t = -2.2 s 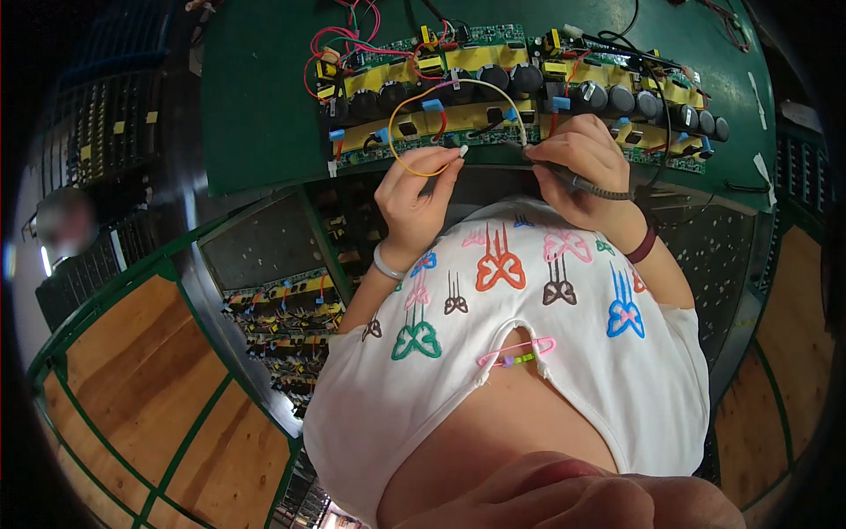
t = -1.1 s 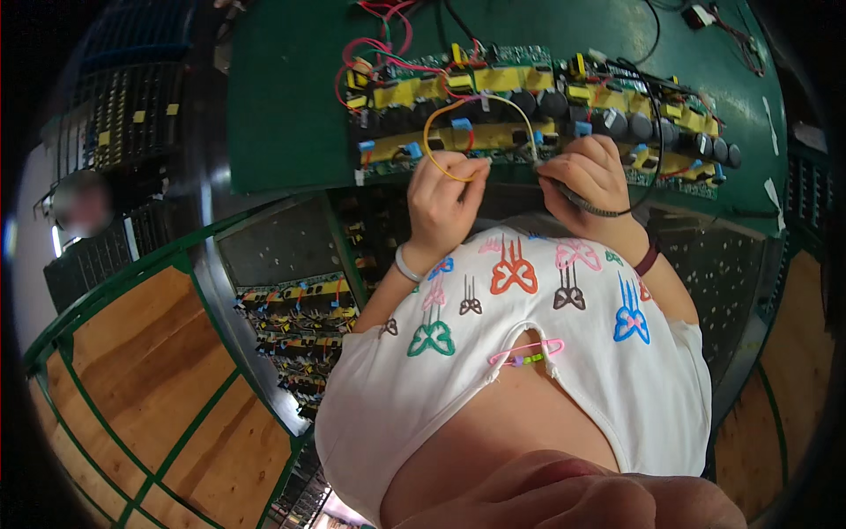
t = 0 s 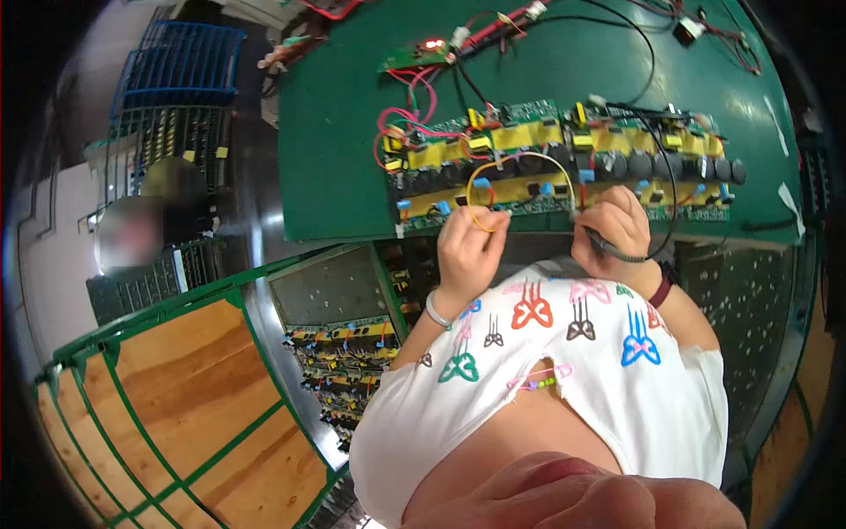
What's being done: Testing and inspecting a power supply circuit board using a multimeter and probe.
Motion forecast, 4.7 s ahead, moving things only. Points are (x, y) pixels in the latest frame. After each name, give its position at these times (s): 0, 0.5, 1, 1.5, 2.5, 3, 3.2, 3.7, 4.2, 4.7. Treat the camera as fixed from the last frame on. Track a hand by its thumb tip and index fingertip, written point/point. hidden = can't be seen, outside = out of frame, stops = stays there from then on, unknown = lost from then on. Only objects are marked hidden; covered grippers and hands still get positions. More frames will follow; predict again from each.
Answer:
yellow and white jumper wire: (516, 155) (515, 155) (522, 159) (515, 155) (496, 119) (509, 119) (507, 129) (511, 120) (478, 126) (480, 126)
black multimeter probe: (598, 241) (599, 242) (600, 242) (637, 214) (583, 89) (587, 78) (586, 89) (588, 82) (553, 90) (555, 89)
right hand: (583, 229)/(584, 220) (585, 228)/(584, 220) (586, 227)/(585, 221) (610, 196)/(609, 192) (572, 90)/(575, 88) (568, 85)/(578, 85) (572, 89)/(581, 89) (569, 88)/(577, 85) (541, 99)/(549, 95) (542, 97)/(551, 95)

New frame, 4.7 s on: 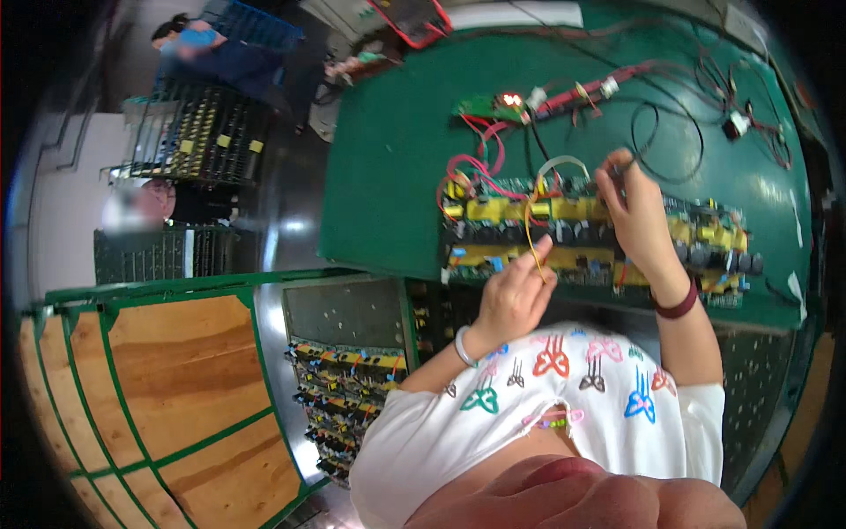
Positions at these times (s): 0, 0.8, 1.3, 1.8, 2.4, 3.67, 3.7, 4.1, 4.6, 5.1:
yellow and white jumper wire: (535, 189) (560, 186) (737, 230) (737, 230) (564, 225) (547, 231) stops
black multimeter probe: (617, 172) (654, 161) (678, 218) stops
pink wire bundle with white connector: (459, 168) (459, 168) (459, 168) (459, 168) (459, 168) (422, 158) stops
left hand: (551, 282)/(548, 276) (553, 281)/(551, 275) (692, 288)/(700, 278) (700, 277)/(704, 264) (567, 281)/(570, 260) (427, 188)/(435, 180) (425, 189)/(432, 180) (435, 197)/(435, 193) (448, 198)/(443, 195) (448, 203)/(445, 194)
right hand: (601, 174)/(608, 174) (647, 151)/(652, 152) (719, 116)/(739, 109) (724, 118)/(737, 109) (680, 187)/(661, 157) (672, 197)/(659, 177) (673, 197)/(661, 177) (680, 198)/(666, 175) (682, 195)/(668, 170) (678, 193)/(667, 164)

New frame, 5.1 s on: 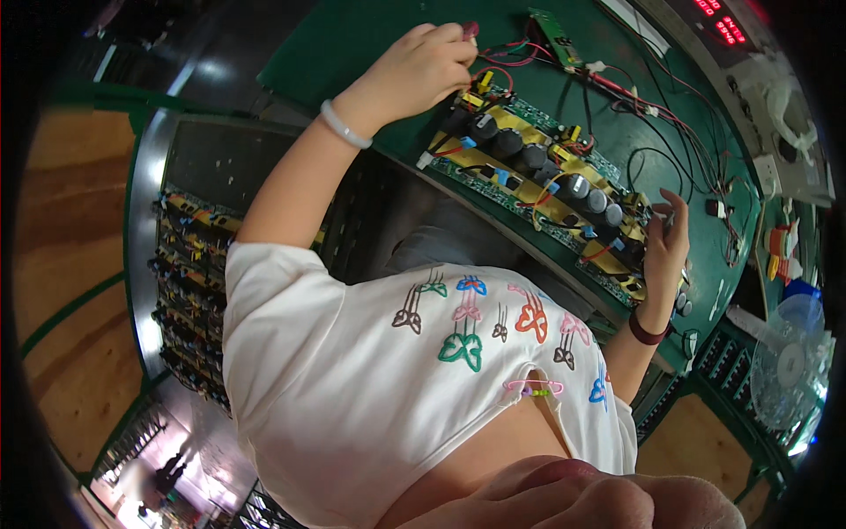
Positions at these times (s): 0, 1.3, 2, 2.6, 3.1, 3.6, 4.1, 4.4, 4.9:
black cable with white plug: (587, 106) (606, 99) (592, 96) (579, 68) hidden hidden hidden (527, 69) (538, 80)
red and black test lead with white socket: (596, 67) (596, 67) (612, 84) (660, 118) (589, 120) (590, 125) (584, 128) (583, 129) (602, 127)
short power lead with translucent plug: hidden (596, 78) (583, 104) (582, 106) (569, 110) (565, 114) (562, 119) (563, 120) (594, 125)
left hand: (461, 89)/(463, 79) (618, 98)/(598, 80) (590, 113)/(582, 109) (596, 118)/(590, 84) (586, 103)/(598, 98) (567, 121)/(563, 125) (561, 128)/(558, 136) (563, 128)/(558, 136) (589, 140)/(587, 129)
right hand: (658, 220)/(663, 194) (586, 171)/(586, 142) (657, 117)/(664, 88) (698, 149)/(699, 129) (628, 149)/(628, 132) (627, 152)/(627, 147) (617, 155)/(617, 155) (614, 151)/(613, 147) (630, 146)/(629, 132)

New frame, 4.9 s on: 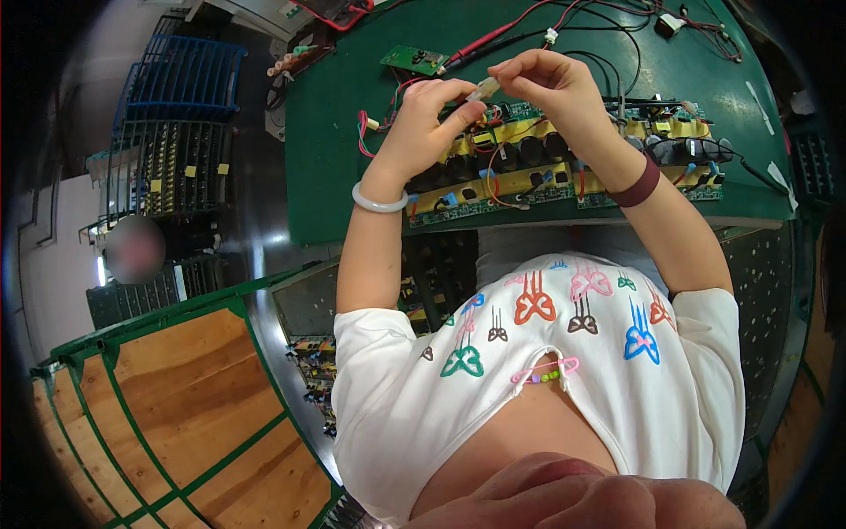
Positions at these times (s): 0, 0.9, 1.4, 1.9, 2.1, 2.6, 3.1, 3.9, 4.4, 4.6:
yellow and white jumper wire: (492, 159) (492, 159) (492, 159) (492, 159) (499, 159) (517, 162) (536, 164) (431, 180) stops
black multimeter probe: (623, 116) (623, 116) (623, 116) (623, 116) (623, 116) (619, 96) (646, 114) (506, 224) (500, 237) (500, 238)
black cable with white plug: (425, 106) (445, 108) stops
red and black test lead with white socket: (488, 87) (438, 49) (472, 48) (517, 116) stops
short power lead with translucent plug: (473, 97) (424, 59) (462, 86) (502, 119) stops
left hand: (481, 111)/(476, 103) (433, 61)/(427, 56) (491, 81)/(481, 52) (590, 155)/(590, 142) (592, 143)/(592, 129) (562, 125)/(559, 107) (439, 244)/(442, 234) (436, 233)/(429, 232) stops
right hand: (506, 80)/(494, 72) (574, 47)/(561, 31) (663, 26)/(664, 13) (655, 18)/(656, 7) (620, 65)/(642, 73) (606, 67)/(615, 89) (654, 82)/(632, 105) (500, 228)/(485, 217) (497, 235)/(472, 222) (499, 235)/(472, 221)

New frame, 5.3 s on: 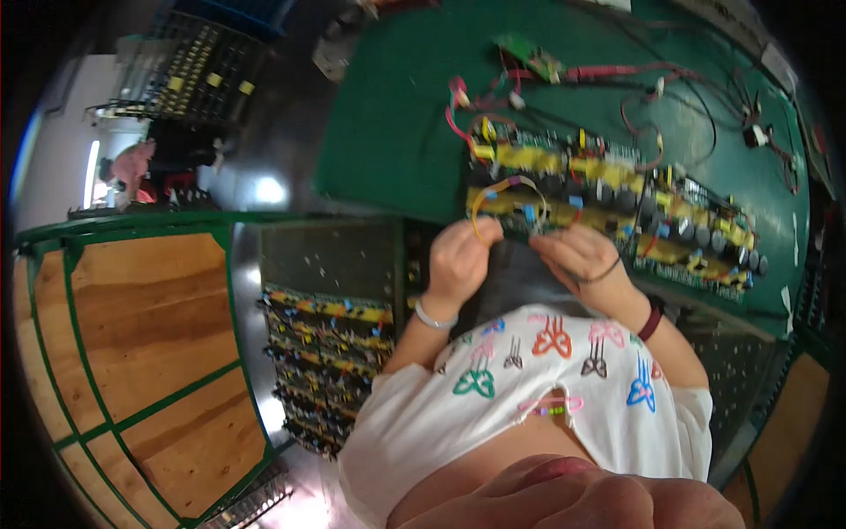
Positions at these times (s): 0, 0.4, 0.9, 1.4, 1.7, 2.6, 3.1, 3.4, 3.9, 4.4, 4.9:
yellow and white jumper wire: (506, 181) (504, 183) (504, 181) (521, 174) (583, 186) (762, 227) (750, 236) stops
black multimeter probe: (566, 268) (561, 268) (561, 269) (612, 266) (703, 272) (744, 127) (747, 135) (754, 147) (769, 183) stops
left hand: (486, 238)/(494, 233) (494, 235)/(498, 231) (495, 237)/(498, 231) (480, 222)/(480, 218) (498, 224)/(500, 218) (740, 279)/(751, 268) (728, 304)/(735, 296) (644, 180)/(652, 169) (587, 152)/(586, 142) stops
right hand: (551, 265)/(539, 243) (549, 267)/(538, 246) (548, 266)/(538, 247) (575, 269)/(582, 257) (656, 254)/(667, 251) (738, 126)/(746, 113) (738, 138)/(750, 111) (736, 155)/(740, 131) (629, 170)/(632, 160) (641, 164)/(634, 155) (633, 167)/(632, 155)

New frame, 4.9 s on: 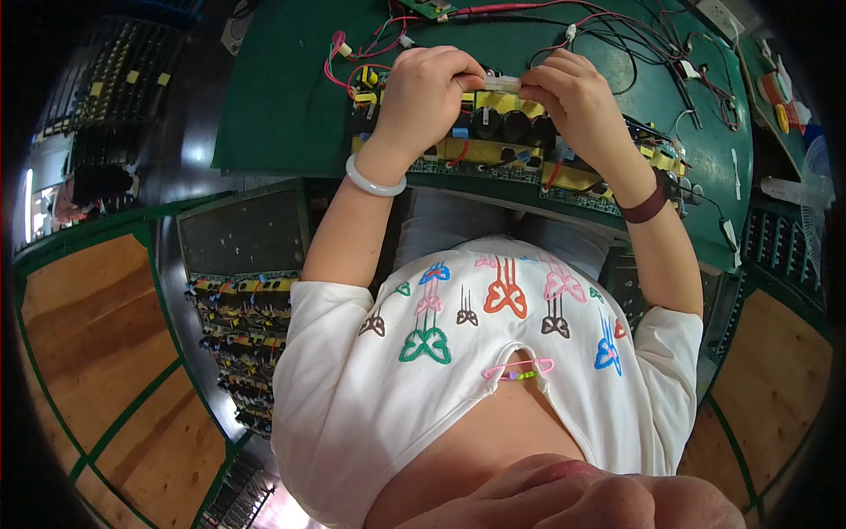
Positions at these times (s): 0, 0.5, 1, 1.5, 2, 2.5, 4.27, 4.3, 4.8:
yellow and white jumper wire: (679, 161) (679, 161) (679, 161) (679, 161) (679, 161) (685, 166) (380, 118) stops
black multimeter probe: (689, 102) (689, 102) (689, 102) (695, 109) (696, 113) (701, 116) (454, 203) stops
left hand: (474, 77)/(473, 69) (492, 70)/(499, 57) (585, 178)/(600, 170) (594, 201)/(604, 197) (657, 226)/(678, 209) (686, 257)/(692, 214) (378, 182)/(374, 178) stops
right hand: (527, 92)/(525, 81) (686, 66)/(687, 56) (668, 59)/(671, 52) (681, 107)/(685, 95) (669, 96)/(680, 93) (671, 91)/(676, 89) (443, 195)/(428, 180) stops

